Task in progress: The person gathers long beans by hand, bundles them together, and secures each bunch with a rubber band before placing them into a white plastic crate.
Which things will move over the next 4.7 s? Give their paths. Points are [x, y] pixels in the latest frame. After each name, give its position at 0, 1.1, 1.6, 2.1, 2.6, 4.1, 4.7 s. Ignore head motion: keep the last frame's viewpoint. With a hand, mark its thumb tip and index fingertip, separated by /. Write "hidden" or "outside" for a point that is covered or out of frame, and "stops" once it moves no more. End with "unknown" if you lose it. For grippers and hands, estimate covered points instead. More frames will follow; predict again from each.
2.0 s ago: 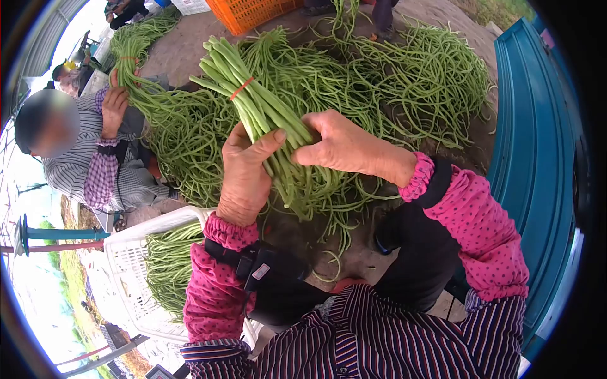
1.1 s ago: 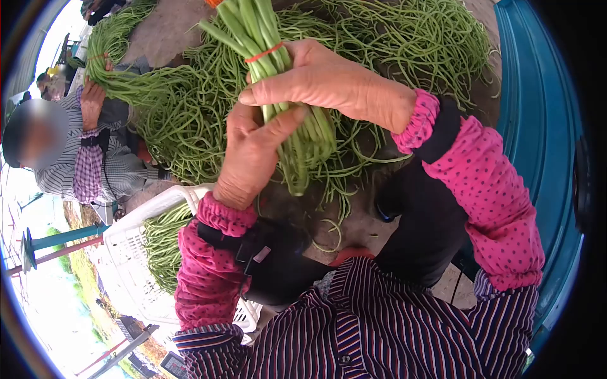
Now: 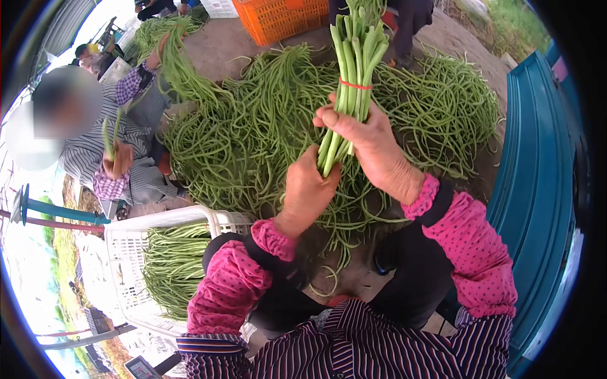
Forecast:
banded bundle of long beans: [343, 133] [359, 121] [351, 125] [352, 127] [350, 123] [341, 138] [342, 138]
left hand: [337, 168]/[325, 159] [358, 176]/[332, 142] [341, 157]/[330, 154] [349, 171]/[341, 165] [338, 171]/[343, 165] [400, 190]/[375, 146] [379, 202]/[371, 156]
right hand: [327, 116]/[330, 100] [357, 111]/[334, 96] [347, 116]/[334, 102] [354, 113]/[340, 100] [354, 113]/[341, 100] [359, 133]/[354, 133] [349, 140]/[343, 135]

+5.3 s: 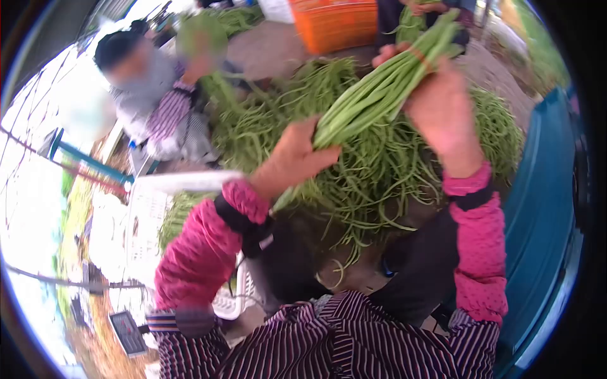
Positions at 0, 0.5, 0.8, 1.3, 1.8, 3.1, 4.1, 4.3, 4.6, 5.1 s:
banded bundle of long beans: [365, 102] [206, 155] [153, 198] [212, 200] stops
left hand: [340, 152]/[339, 129] [149, 203]/[146, 185] [101, 235]/[97, 218] [173, 217]/[171, 197] [180, 242]/[178, 239] [153, 236]/[152, 237] [174, 226]/[173, 224] [172, 226]/[171, 224] [174, 224]/[174, 226] [163, 230]/[165, 227]
right hand: [442, 52]/[401, 46] [249, 137]/[249, 118] [152, 212]/[162, 187] [223, 183]/[227, 177] [294, 145]/[300, 146] [428, 158]/[428, 161] [424, 159]/[427, 164] [422, 158]/[426, 163] [423, 158]/[426, 163] [427, 156]/[427, 161]

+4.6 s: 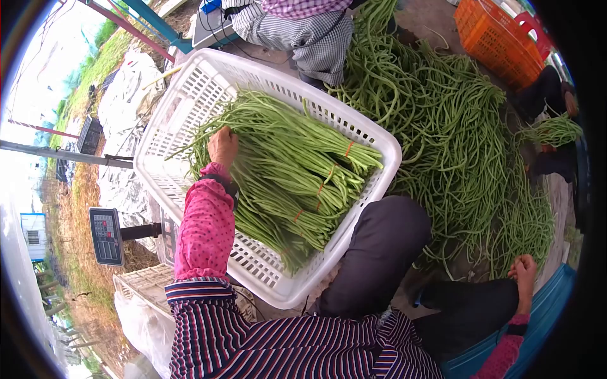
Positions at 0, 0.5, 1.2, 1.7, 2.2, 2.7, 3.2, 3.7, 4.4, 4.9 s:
left hand: [233, 133]/[230, 135] [210, 133]/[215, 129] [241, 112]/[244, 118] [257, 112]/[254, 106] [256, 106]/[251, 106] [250, 106]/[252, 106] [231, 86]/[233, 90] [251, 78]/[250, 83] [252, 134]/[249, 128] [261, 129]/[258, 122]

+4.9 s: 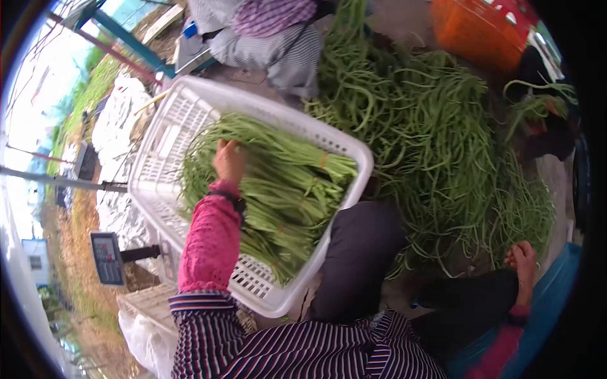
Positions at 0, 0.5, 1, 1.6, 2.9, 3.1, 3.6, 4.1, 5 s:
left hand: [242, 149]/[238, 143] [237, 146]/[236, 144] [237, 142]/[237, 141] [234, 140]/[234, 142] [237, 144]/[234, 143] [235, 146]/[234, 145] [222, 139]/[222, 145] [368, 207]/[378, 146] [228, 161]/[225, 152]

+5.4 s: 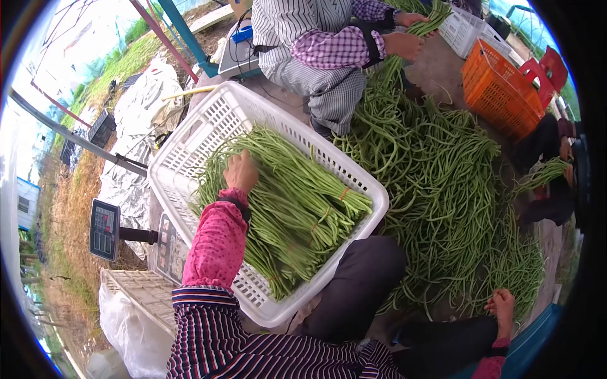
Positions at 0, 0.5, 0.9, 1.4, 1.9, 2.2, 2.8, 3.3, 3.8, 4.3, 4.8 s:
left hand: [252, 170]/[244, 152] [283, 176]/[282, 164] [289, 168]/[278, 152] [278, 149]/[263, 144] [278, 147]/[267, 141] [275, 150]/[261, 135] [247, 198]/[237, 180] [235, 194]/[224, 184] [251, 185]/[242, 168] [388, 194]/[387, 181] [379, 181]/[373, 178]
right hand: [498, 291]/[494, 292] [498, 291]/[495, 292] [498, 292]/[494, 293] [498, 293]/[494, 294] [495, 294]/[492, 296] [497, 295]/[493, 296] [499, 296]/[495, 297] [500, 298]/[496, 299] [498, 302]/[493, 303] [495, 308]/[491, 306] [466, 302]/[461, 304]

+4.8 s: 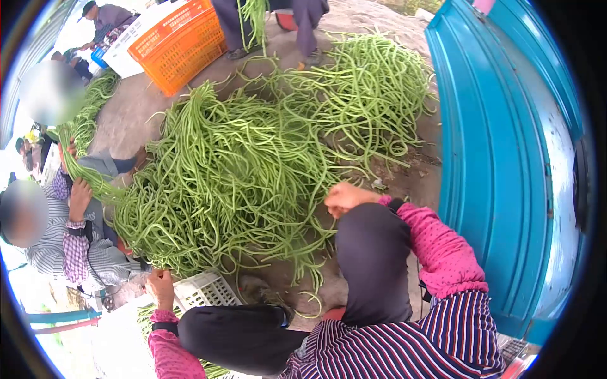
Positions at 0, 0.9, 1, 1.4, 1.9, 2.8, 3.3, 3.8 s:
thick bundle of long beans: [201, 133] [201, 133] [201, 133] [192, 135] [189, 135] [208, 226] [160, 251] [192, 233]
left hand: [166, 272]/[165, 273] [168, 277]/[169, 278] [166, 275]/[167, 276] [164, 271]/[165, 270] [164, 271]/[165, 272] [157, 248]/[178, 238] [71, 299]/[73, 256] [107, 263]/[131, 214]
right hand: [326, 204]/[328, 208] [235, 122]/[243, 122] [217, 117]/[226, 114] [185, 126]/[201, 117] [190, 136]/[189, 126] [228, 274]/[214, 258] [218, 311]/[203, 263] [190, 292]/[186, 246]

